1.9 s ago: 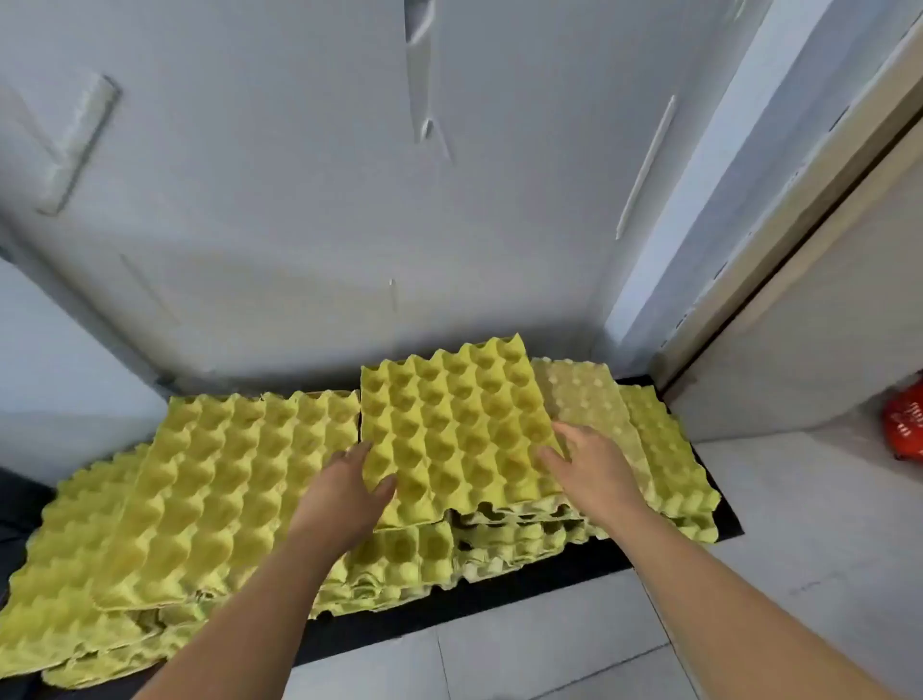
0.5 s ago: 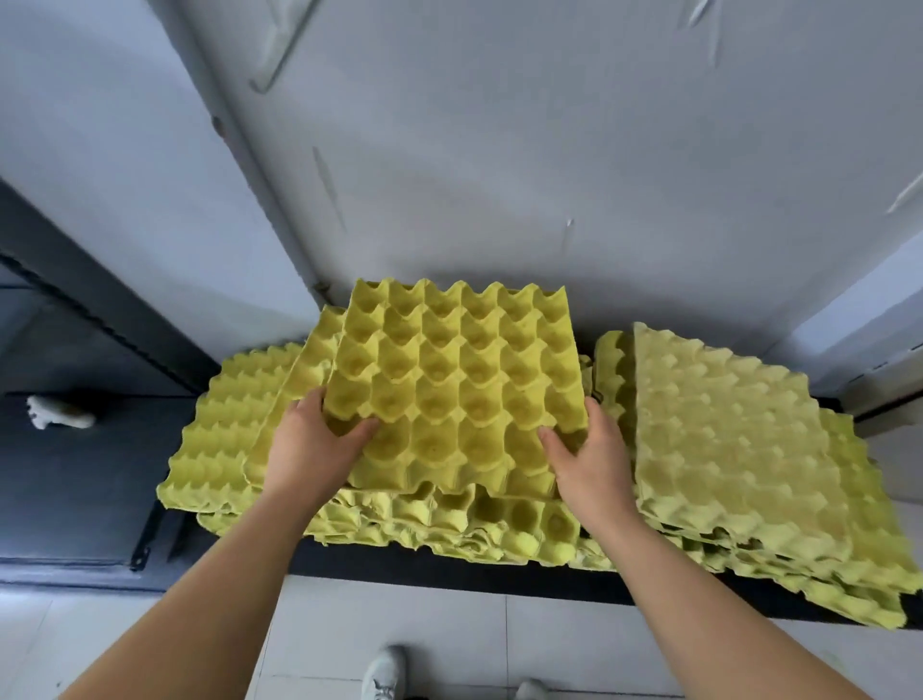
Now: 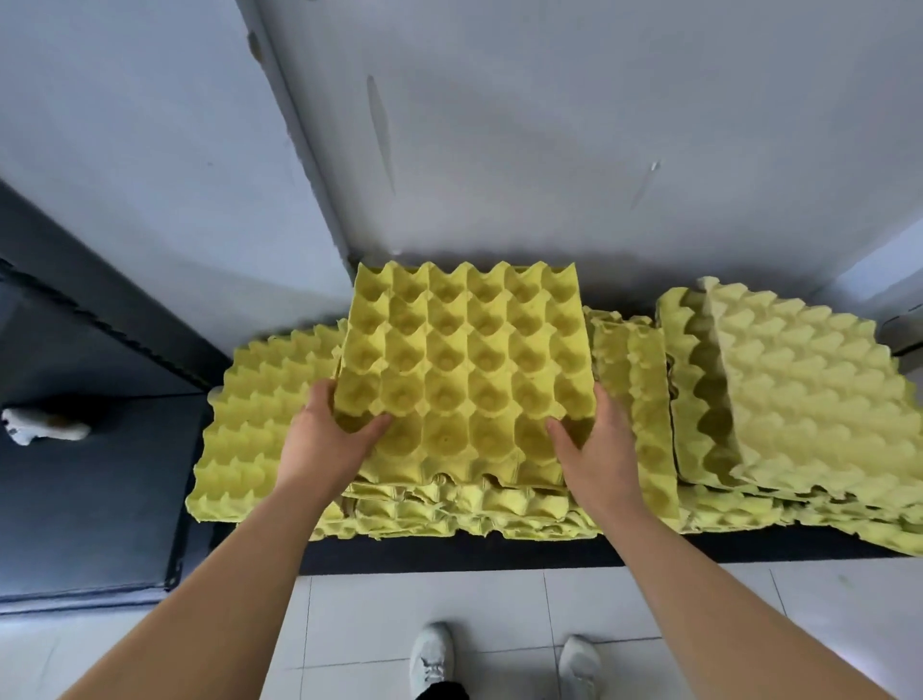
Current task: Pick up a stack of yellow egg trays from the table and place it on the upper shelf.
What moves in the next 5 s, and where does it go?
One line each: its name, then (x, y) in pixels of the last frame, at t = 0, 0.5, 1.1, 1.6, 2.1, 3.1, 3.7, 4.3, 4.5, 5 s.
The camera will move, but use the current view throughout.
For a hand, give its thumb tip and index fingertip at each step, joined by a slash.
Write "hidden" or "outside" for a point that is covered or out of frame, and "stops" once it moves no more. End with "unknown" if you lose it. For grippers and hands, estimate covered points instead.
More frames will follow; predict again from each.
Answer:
bright yellow egg tray stack: (466, 372) (457, 377) (388, 396) hidden hidden hidden hidden hidden hidden hidden
left hand: (394, 416)/(339, 381) (378, 413)/(330, 378) (246, 477)/(184, 437) unknown
right hand: (545, 417)/(594, 377) (536, 427)/(587, 372) (552, 419)/(619, 302) unknown

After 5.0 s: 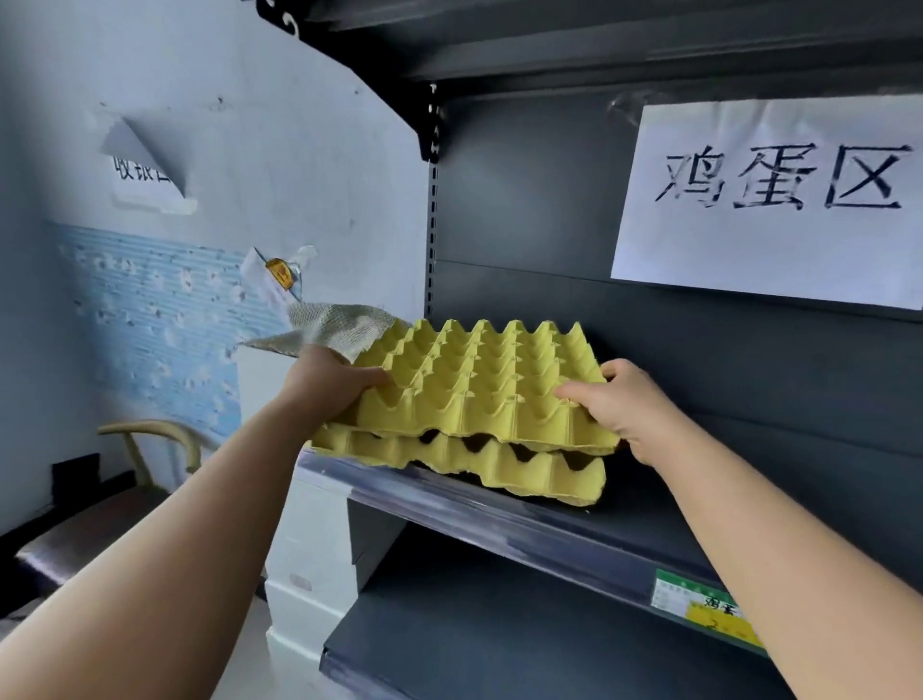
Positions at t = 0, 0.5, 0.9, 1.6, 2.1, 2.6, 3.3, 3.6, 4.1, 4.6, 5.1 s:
bright yellow egg tray stack: (473, 390) (473, 411) stops
left hand: (395, 380)/(359, 392) (461, 357)/(451, 335) (828, 563)/(785, 501) unknown
right hand: (553, 383)/(591, 366) (606, 396)/(637, 372) outside unknown

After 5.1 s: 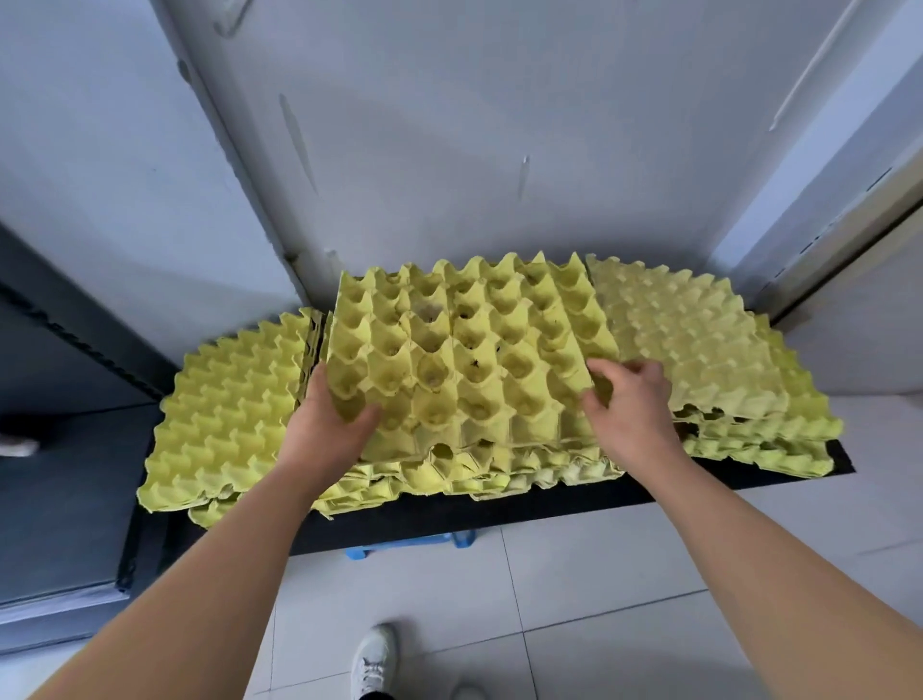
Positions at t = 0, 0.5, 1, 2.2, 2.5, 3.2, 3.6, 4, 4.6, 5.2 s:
stained yellow egg tray stack: (461, 354) (479, 392) (485, 382) hidden hidden hidden hidden hidden hidden hidden
left hand: (380, 404)/(335, 360) (425, 432)/(382, 404) (421, 432)/(373, 392) unknown
right hand: (585, 389)/(585, 359) (589, 423)/(606, 394) (609, 422)/(610, 394) unknown

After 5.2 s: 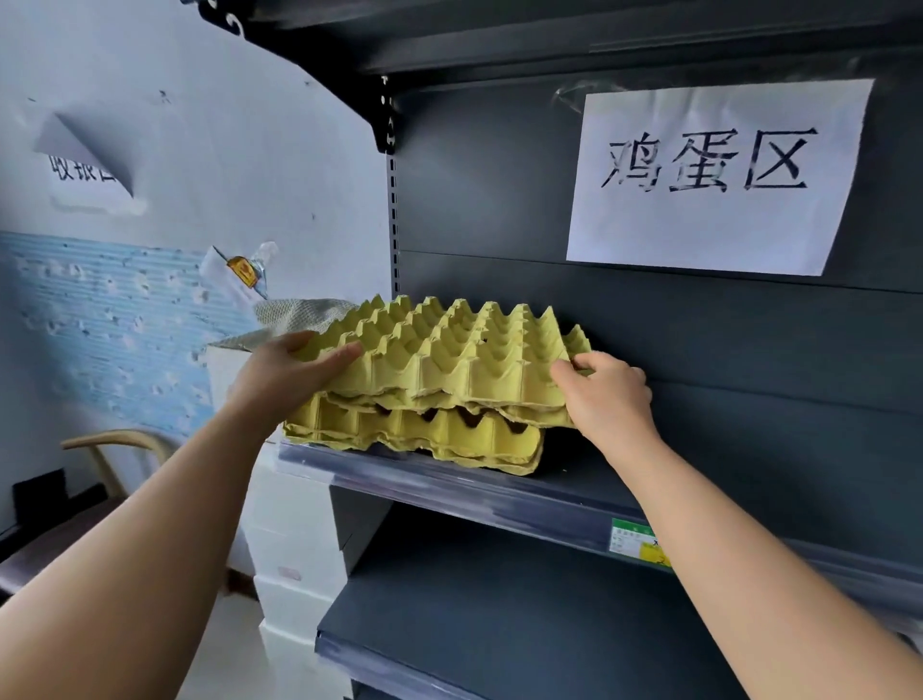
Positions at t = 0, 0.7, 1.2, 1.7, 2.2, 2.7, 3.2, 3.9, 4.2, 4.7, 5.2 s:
stained yellow egg tray stack: (440, 358) (459, 377) (448, 384) stops
left hand: (363, 342)/(318, 333) (380, 353)/(350, 320) (777, 534)/(739, 495) outside outside outside outside outside outside outside outside
right hand: (561, 361)/(572, 349) (552, 378)/(581, 371) (917, 572)/(917, 525) unknown

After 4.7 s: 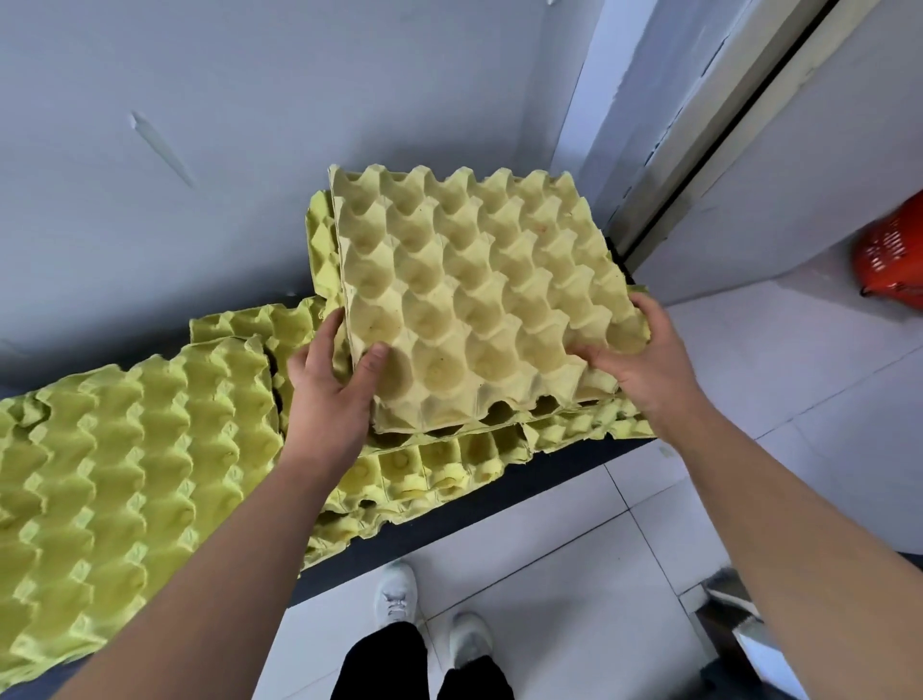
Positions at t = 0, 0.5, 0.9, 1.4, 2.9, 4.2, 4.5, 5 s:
pale yellow egg tray stack: (476, 293) (321, 199) outside hidden hidden hidden hidden hidden
left hand: (380, 340)/(333, 300) outside unknown
right hand: (563, 346)/(613, 291) (482, 243)/(558, 78) unknown

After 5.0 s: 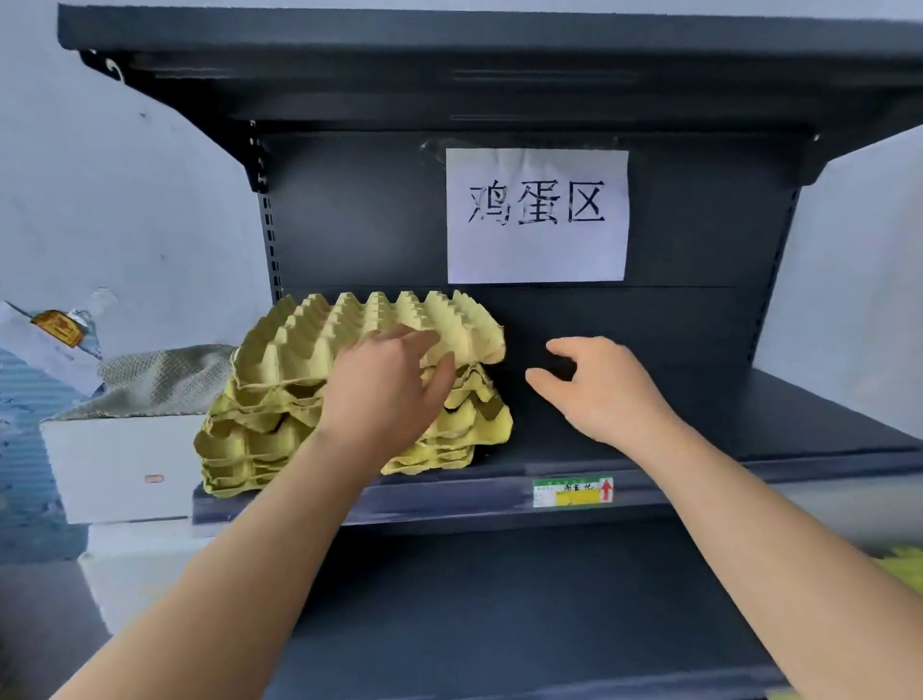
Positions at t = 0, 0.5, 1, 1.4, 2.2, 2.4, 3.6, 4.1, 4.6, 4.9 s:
left hand: (451, 348)/(440, 333) (907, 536)/(847, 527) outside outside outside/(890, 595) outside/(879, 596) outside/(869, 591) (917, 613)/(873, 597) (907, 603)/(856, 581) (916, 608)/(865, 589)
right hand: (528, 364)/(544, 333) outside outside outside outside outside outside outside outside outside

